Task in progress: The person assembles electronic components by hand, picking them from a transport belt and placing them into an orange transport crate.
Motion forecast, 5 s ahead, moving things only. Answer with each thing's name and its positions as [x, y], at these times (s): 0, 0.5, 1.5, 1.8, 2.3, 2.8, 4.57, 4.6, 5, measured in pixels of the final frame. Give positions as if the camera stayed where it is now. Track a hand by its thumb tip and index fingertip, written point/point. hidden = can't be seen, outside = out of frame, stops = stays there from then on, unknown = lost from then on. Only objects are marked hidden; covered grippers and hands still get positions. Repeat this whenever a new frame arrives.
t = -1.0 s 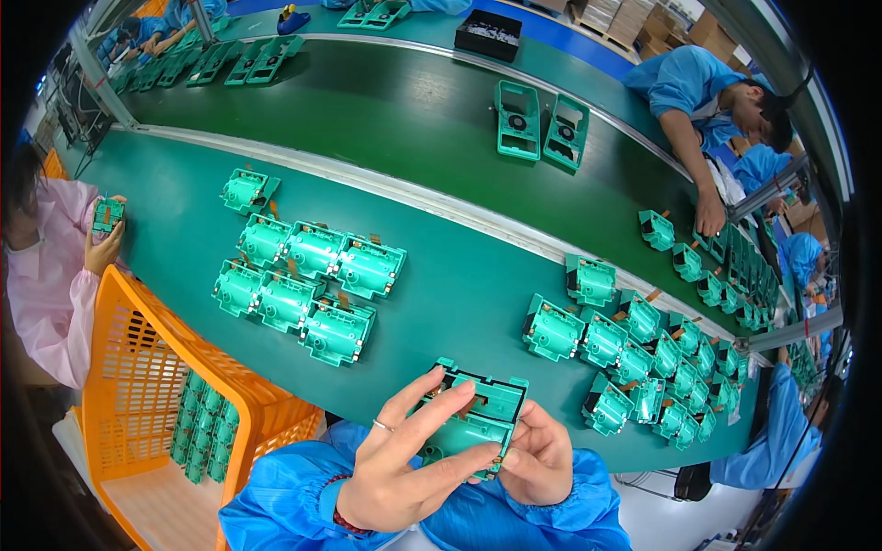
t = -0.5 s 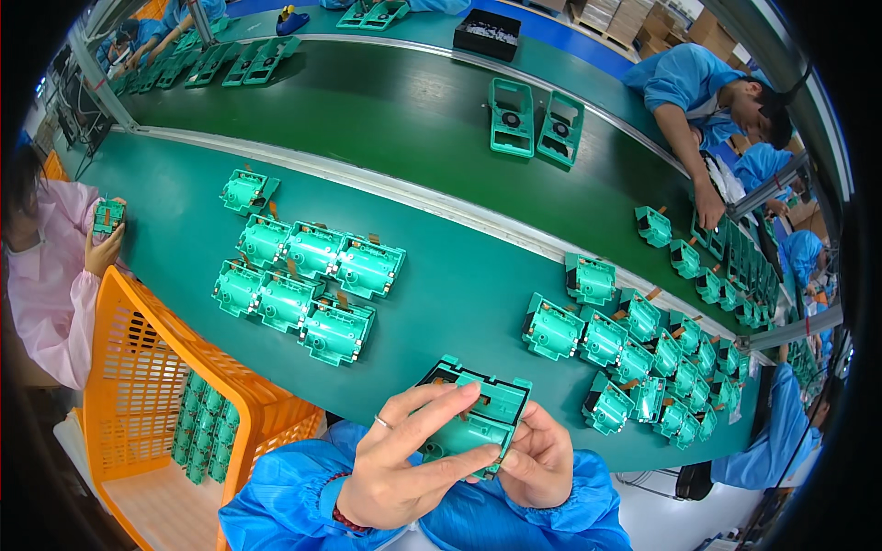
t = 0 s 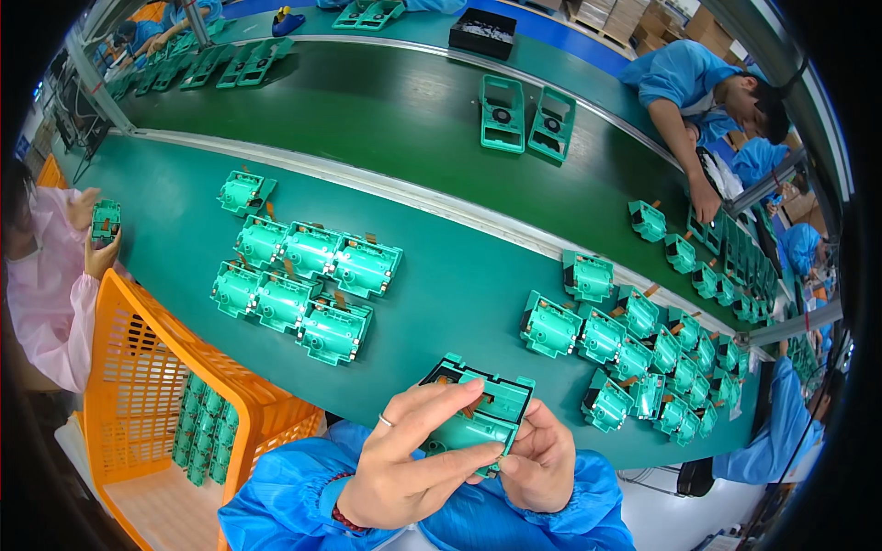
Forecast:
green plastic housing with ribbon cable: [474, 417] [472, 417] [469, 417] [470, 417] [473, 416] [465, 412] [453, 417] stops
left hand: [471, 462]/[495, 452] [482, 466]/[497, 447] [478, 466]/[495, 450] [478, 464]/[501, 447] [476, 468]/[499, 449] [478, 459]/[496, 442] [479, 461]/[450, 383] [479, 461]/[451, 389] [482, 467]/[454, 411]
right hand: [502, 462]/[498, 399] [507, 461]/[498, 395] [504, 463]/[496, 399] [504, 464]/[499, 400] [512, 468]/[500, 402] [500, 460]/[496, 392] [499, 460]/[486, 389] [499, 461]/[483, 395] [499, 467]/[481, 414]

